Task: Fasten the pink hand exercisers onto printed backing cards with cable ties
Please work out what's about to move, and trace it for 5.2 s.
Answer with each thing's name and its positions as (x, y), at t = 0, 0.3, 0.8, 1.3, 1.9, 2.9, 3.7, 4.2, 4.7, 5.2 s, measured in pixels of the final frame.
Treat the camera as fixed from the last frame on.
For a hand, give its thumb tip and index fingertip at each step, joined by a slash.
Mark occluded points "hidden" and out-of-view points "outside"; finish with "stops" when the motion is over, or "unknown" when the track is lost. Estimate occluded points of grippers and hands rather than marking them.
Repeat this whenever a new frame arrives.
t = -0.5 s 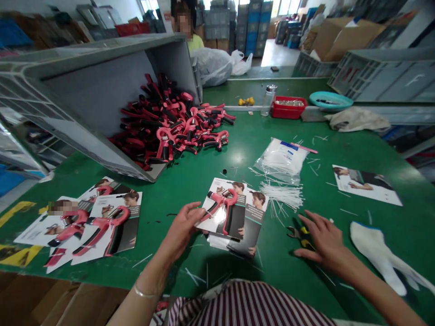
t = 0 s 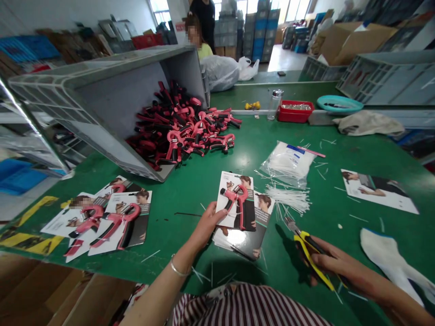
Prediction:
backing card with pink hand exerciser attached: (235, 201) (237, 199) (243, 204) (241, 208) (222, 187) (223, 184) (171, 199) (141, 208) stops
yellow and black cutting pliers: (306, 246) (274, 234) (271, 228) (261, 222) (250, 216) (250, 232) (304, 248) stops
printed backing card: (250, 232) (250, 232) (250, 232) (250, 232) (250, 232) (250, 232) (250, 232) (243, 218) (220, 217) (217, 217)
white cable tie: hidden hidden hidden hidden hidden hidden hidden (302, 163) (247, 191) (231, 208)
left hand: (228, 209)/(228, 208) (227, 205)/(225, 199) (233, 215)/(232, 203) (230, 210)/(229, 204) (223, 201)/(220, 199) (223, 201)/(220, 196) unknown
right hand: (312, 254)/(299, 247) (280, 243)/(266, 240) (276, 236)/(268, 240) (267, 232)/(261, 229) (260, 223)/(249, 202) (251, 241)/(247, 243) (279, 174)/(279, 175) (292, 167)/(292, 170) (247, 197)/(249, 198) (235, 212)/(238, 215)

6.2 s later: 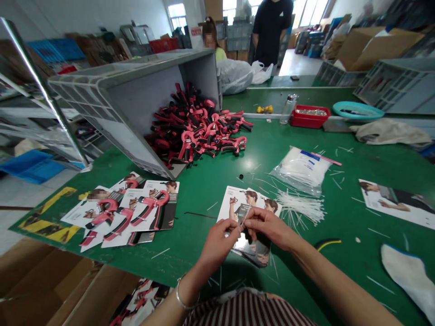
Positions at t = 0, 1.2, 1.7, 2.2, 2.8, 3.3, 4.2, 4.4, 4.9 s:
printed backing card: (239, 217) (228, 218) (229, 219) (229, 222) (229, 230) (231, 224) (242, 224) (240, 222) (234, 222)
white cable tie: (245, 216) (242, 206) (245, 211) (239, 215) (237, 223) (242, 220) (250, 215) (247, 219) (239, 216)
left hand: (240, 229)/(241, 234) (224, 210)/(225, 207) (229, 216)/(227, 217) (225, 225)/(227, 222) (223, 236)/(229, 229) (229, 229)/(230, 227) (234, 221)/(232, 210) (235, 218)/(232, 208) (216, 211)/(220, 216)
right hand: (246, 224)/(246, 225) (246, 207)/(244, 204) (249, 214)/(244, 210) (241, 217)/(237, 215) (240, 224)/(236, 223) (242, 224)/(232, 224) (253, 224)/(250, 215) (248, 226)/(244, 216) (242, 216)/(239, 218)

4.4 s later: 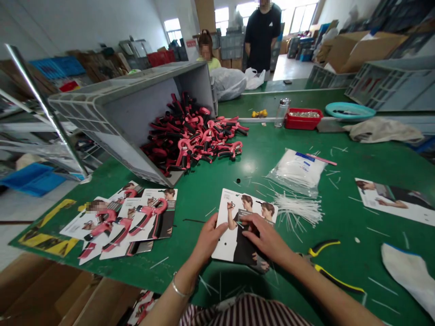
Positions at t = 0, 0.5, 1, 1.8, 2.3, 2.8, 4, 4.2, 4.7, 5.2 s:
printed backing card: (236, 226) (230, 227) (228, 231) (235, 231) (237, 236) (232, 236) (228, 230) (226, 229) (223, 229) (221, 225)
white cable tie: (243, 223) (236, 220) (234, 224) (236, 224) (236, 230) (236, 229) (229, 227) (227, 226) stops
left hand: (231, 223)/(229, 213) (212, 217)/(217, 221) (225, 235)/(225, 225) (231, 233)/(234, 227) (222, 258)/(237, 248) (230, 242)/(233, 246) (221, 240)/(226, 239) (219, 235)/(224, 235) (218, 234)/(219, 237) (218, 231)/(216, 221)
right hand: (245, 231)/(241, 220) (238, 220)/(236, 222) (240, 223)/(234, 223) (241, 224)/(240, 224) (244, 223)/(244, 223) (241, 229)/(240, 231) (240, 227)/(230, 229) (238, 229)/(228, 229) stops

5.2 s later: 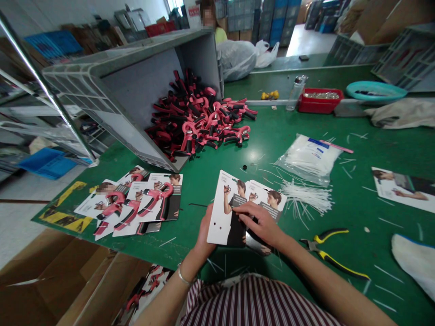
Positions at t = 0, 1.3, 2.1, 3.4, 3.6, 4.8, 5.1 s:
printed backing card: (228, 210) (234, 205) (250, 206) (255, 217) (255, 217) (260, 228) (261, 231)
white cable tie: hidden hidden (278, 172) hidden hidden (240, 204) (241, 210)
left hand: (224, 215)/(222, 206) (219, 199)/(224, 194) (232, 206)/(231, 196) (237, 200)/(240, 192) (238, 199)/(241, 191) (229, 219)/(231, 221) (225, 224)/(228, 223)
right hand: (243, 216)/(234, 211) (241, 207)/(242, 208) (276, 171)/(277, 174) (266, 197)/(266, 198) (257, 198)/(258, 198) (244, 205)/(242, 201) (247, 213)/(240, 208)

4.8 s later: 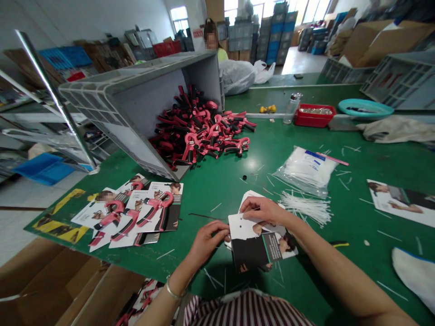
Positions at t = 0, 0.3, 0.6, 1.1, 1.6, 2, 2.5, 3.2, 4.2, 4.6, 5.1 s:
printed backing card: (260, 241) (261, 243) (255, 230) (252, 232) (252, 234) (254, 243) (256, 240) (251, 237) (254, 222) stops
white cable tie: (241, 216) (242, 221) (240, 205) (236, 209) (237, 215) (236, 226) (236, 216) (235, 214) (253, 234) (253, 234) hidden
pink and black hand exerciser: (238, 145) (238, 145) (238, 145) (238, 145) (238, 145) (238, 145) (238, 145) (238, 145) (234, 145) (247, 162) (254, 205)
left hand: (229, 230)/(232, 233) (226, 236)/(228, 235) (225, 226)/(227, 229) (236, 218)/(236, 210) (233, 220)/(235, 210) (233, 225)/(237, 225) (236, 226)/(238, 222) (230, 211)/(225, 209) (215, 210)/(211, 201) (167, 160)/(154, 155) (241, 206)/(238, 190)
right hand: (245, 216)/(243, 213) (247, 225)/(241, 219) (243, 205)/(242, 203) (240, 210)/(234, 201) (239, 214)/(233, 209) (238, 224)/(235, 217) (242, 212)/(238, 213) (242, 216)/(241, 218) (237, 152)/(238, 146) (252, 168)/(250, 162) (254, 214)/(255, 206)

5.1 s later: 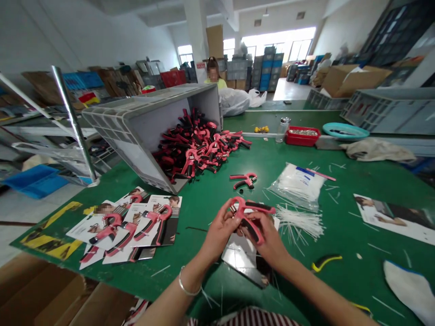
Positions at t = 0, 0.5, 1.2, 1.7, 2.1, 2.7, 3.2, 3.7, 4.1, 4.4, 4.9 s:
pink and black hand exerciser: (249, 216) (253, 218) (254, 232) (255, 233) (255, 232) (256, 233) (255, 223) (250, 230) (249, 226) stops
left hand: (237, 217)/(235, 203) (249, 214)/(249, 209) (254, 221)/(256, 218) (255, 226)/(256, 225) (254, 226)/(256, 225) (256, 227)/(256, 229) (261, 245)/(260, 249) (247, 256)/(238, 245) (238, 248)/(242, 247) (242, 243)/(244, 242) (244, 244)/(245, 244)
right hand: (250, 225)/(251, 218) (272, 228)/(270, 225) (255, 237)/(254, 238) (256, 231)/(254, 233) (255, 233)/(253, 235) (257, 231)/(254, 229) (256, 224)/(253, 220) (255, 250)/(253, 250) (248, 246)/(247, 249) (249, 243)/(250, 247) (249, 245)/(251, 249)

